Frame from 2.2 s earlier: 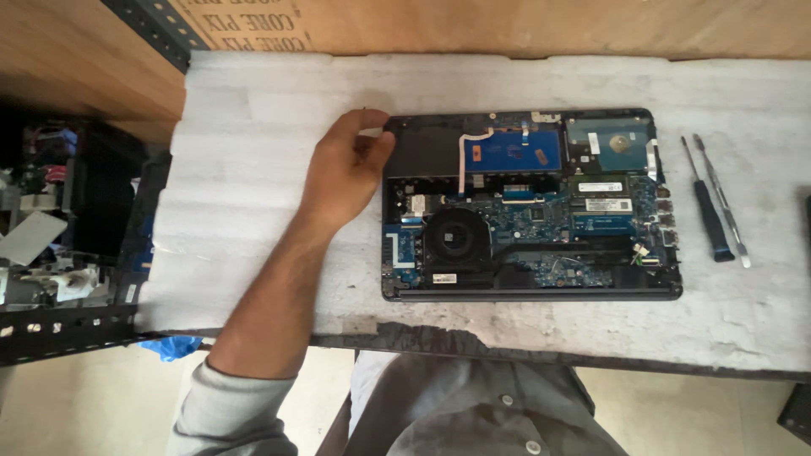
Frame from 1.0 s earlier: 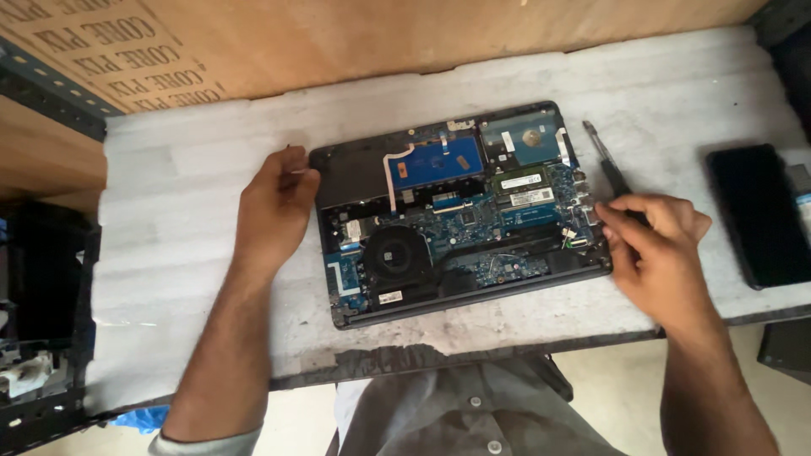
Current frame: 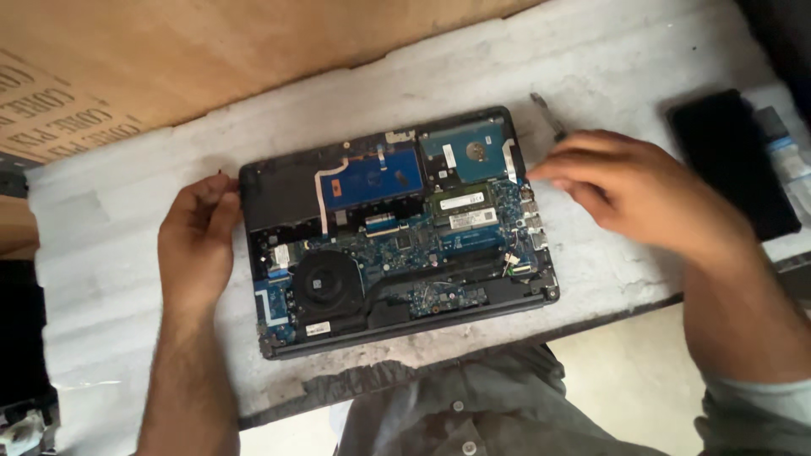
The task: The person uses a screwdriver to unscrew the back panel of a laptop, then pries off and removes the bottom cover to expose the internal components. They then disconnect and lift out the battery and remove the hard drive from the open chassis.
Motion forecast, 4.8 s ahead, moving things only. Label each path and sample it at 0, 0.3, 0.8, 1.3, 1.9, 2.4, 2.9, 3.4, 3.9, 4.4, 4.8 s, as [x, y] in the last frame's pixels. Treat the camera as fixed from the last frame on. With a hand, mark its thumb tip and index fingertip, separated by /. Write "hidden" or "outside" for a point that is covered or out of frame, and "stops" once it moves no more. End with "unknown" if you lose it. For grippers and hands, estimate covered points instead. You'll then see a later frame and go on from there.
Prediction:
left hand: [230, 197]/[228, 181] [234, 199]/[232, 184] [236, 198]/[235, 183] [243, 198]/[239, 182] [244, 195]/[240, 179] [243, 196]/[239, 180] [234, 200]/[230, 183] [222, 204]/[221, 186] [224, 191]/[213, 170] [487, 198]/[507, 175] [482, 195]/[500, 182]
right hand: [565, 195]/[535, 182] [540, 189]/[523, 177] [537, 183]/[530, 179] [555, 174]/[531, 179] [563, 168]/[529, 179] [559, 167]/[522, 184] [542, 177]/[524, 186] [529, 184]/[525, 183] [535, 171]/[509, 168] [523, 129]/[521, 122] [534, 115]/[532, 105]

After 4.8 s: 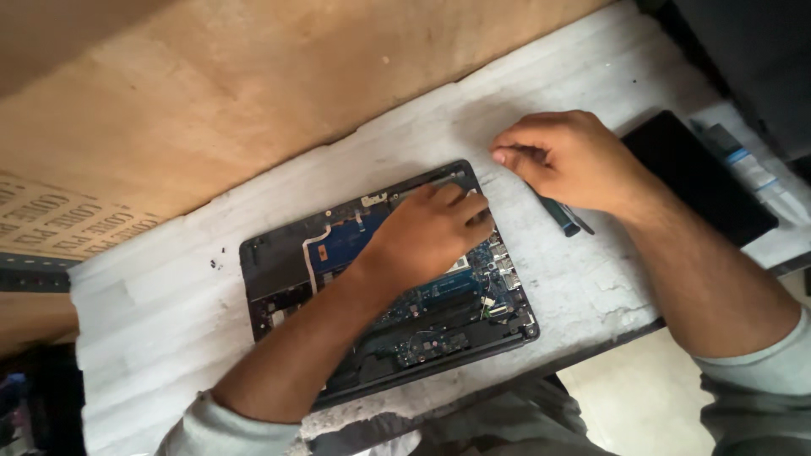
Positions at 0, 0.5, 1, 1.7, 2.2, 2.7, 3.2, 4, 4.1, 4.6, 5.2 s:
2.5-inch hard drive: [439, 204] [439, 204] [439, 204] [439, 204] [439, 204] [439, 204] [444, 203] [447, 199] [448, 199] [449, 199] [452, 193]
left hand: [465, 238]/[480, 224] [472, 239]/[471, 235] [472, 240]/[470, 235] [449, 230]/[454, 201] [408, 211]/[395, 201] [403, 211]/[403, 225] [411, 207]/[408, 199] [404, 199]/[402, 192] [406, 202]/[403, 198] [415, 189]/[396, 183] [409, 179]/[396, 180]
right hand: [499, 160]/[496, 151] [494, 171]/[494, 162] [494, 174]/[491, 166] [496, 179]/[491, 167] [494, 175]/[477, 160] [494, 173]/[474, 156] [489, 188]/[453, 160] [500, 187]/[458, 170] [504, 191]/[464, 163] [504, 218]/[468, 165] [496, 191]/[467, 153]

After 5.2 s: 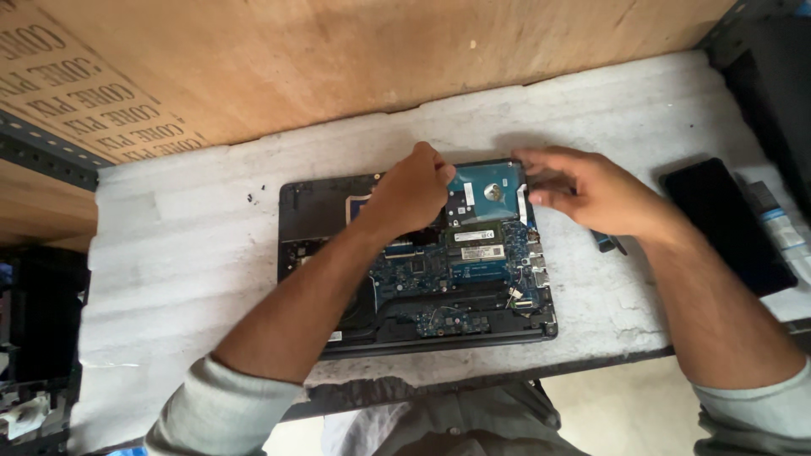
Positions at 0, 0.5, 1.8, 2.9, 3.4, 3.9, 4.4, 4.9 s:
open laptop chassis: [412, 260] [412, 260] [412, 260] [454, 228] [466, 208] [458, 209] [422, 224] [416, 229]
2.5-inch hard drive: [487, 191] [503, 176] [587, 121] [587, 121] [587, 121] [587, 121] [587, 121] hidden
dark-handled screwdriver: [599, 238] [599, 238] [599, 238] [599, 238] [599, 238] [599, 238] [573, 204] hidden
left hand: [449, 168]/[434, 167] [463, 147]/[451, 145] [317, 371]/[241, 276] [371, 345]/[302, 263] [388, 324]/[321, 248] [383, 326]/[307, 247] [373, 330]/[301, 254] [378, 328]/[313, 243]
right hand: [531, 200]/[511, 157] [551, 172]/[543, 136] [687, 135]/[690, 105] [599, 286]/[632, 225] [608, 263]/[636, 224] [629, 265]/[646, 235] [634, 225]/[644, 213] [605, 230]/[612, 216]

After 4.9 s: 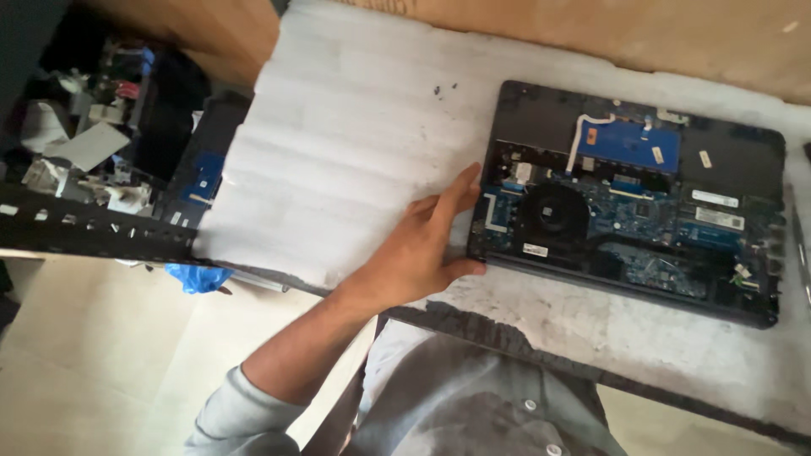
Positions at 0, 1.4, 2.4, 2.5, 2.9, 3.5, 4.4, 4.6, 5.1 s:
dark-handled screwdriver: hidden [520, 237] [500, 229] [505, 230] [510, 223] [515, 215] [519, 217] [521, 216] [528, 214]
left hand: [482, 276]/[471, 164] [482, 270]/[472, 162] [481, 271]/[473, 159] [481, 272]/[470, 160] [481, 272]/[470, 163] [478, 270]/[476, 171] [470, 250]/[479, 233] [471, 249]/[482, 233] [476, 245]/[479, 234]
right hand: [756, 294]/[773, 284] [528, 244]/[534, 213] [495, 241]/[490, 209] [499, 250]/[499, 217] [504, 242]/[504, 205] [505, 235]/[502, 200] [515, 242]/[505, 200] [512, 243]/[506, 196] [509, 241]/[505, 192]

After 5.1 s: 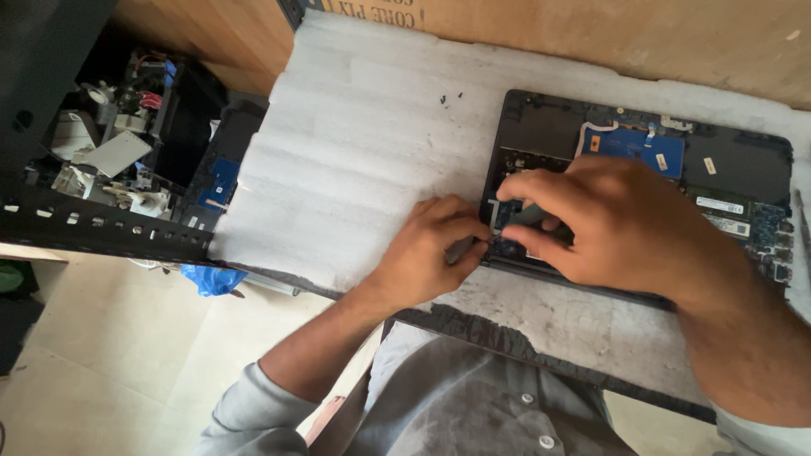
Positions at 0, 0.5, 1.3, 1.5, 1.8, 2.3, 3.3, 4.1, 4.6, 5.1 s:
dark-handled screwdriver: [528, 218] [542, 235] [524, 242] [525, 241] [524, 240] [504, 260] [510, 230] [526, 233] [541, 236] [625, 154]
tiny screw: [490, 238] [427, 181] [426, 182] stops
tiny screw: hidden hidden [481, 256] [481, 256] [481, 256] hidden hidden [485, 254] [485, 248] [417, 180]
left hand: [481, 250]/[485, 239] [423, 188]/[427, 184] [418, 188]/[424, 182] [415, 180]/[421, 175] [406, 164]/[412, 160] [486, 271]/[501, 210] [479, 259]/[489, 206] [475, 264]/[481, 254] [475, 260]/[476, 252] [408, 187]/[412, 181]
right hand: [513, 245]/[509, 198] [533, 251]/[534, 224] [511, 258]/[514, 237] [512, 256]/[517, 236] [502, 259]/[515, 237] [507, 266]/[499, 253] [509, 254]/[501, 222] [507, 265]/[507, 216] [532, 250]/[543, 227] [642, 191]/[694, 165]

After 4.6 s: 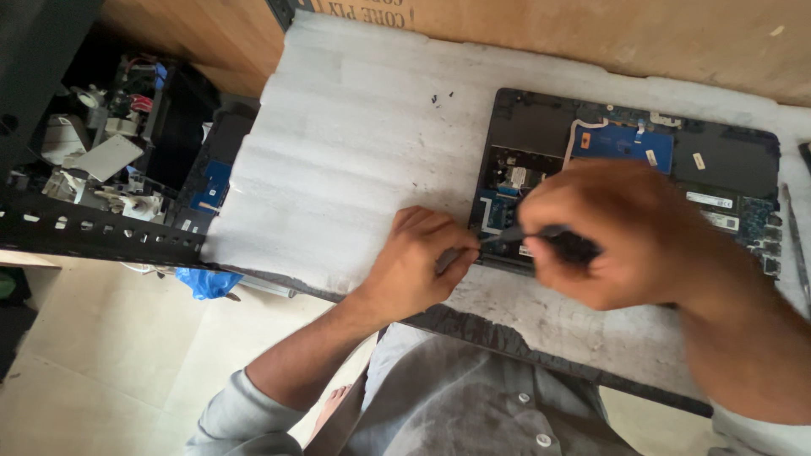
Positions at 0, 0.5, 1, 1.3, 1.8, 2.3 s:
dark-handled screwdriver: [532, 233] [614, 150] [702, 131] [728, 184] outside hidden
tiny screw: [478, 246] [410, 179] hidden hidden hidden hidden
left hand: [468, 258]/[469, 250] [401, 186]/[405, 181] [466, 252]/[474, 217] [481, 272]/[488, 238] [481, 272]/[480, 236] [479, 274]/[471, 241]
right hand: [524, 247]/[533, 224] [632, 186]/[682, 160] [706, 187]/[721, 178] [723, 213]/[750, 221] [793, 258]/[802, 253] unknown

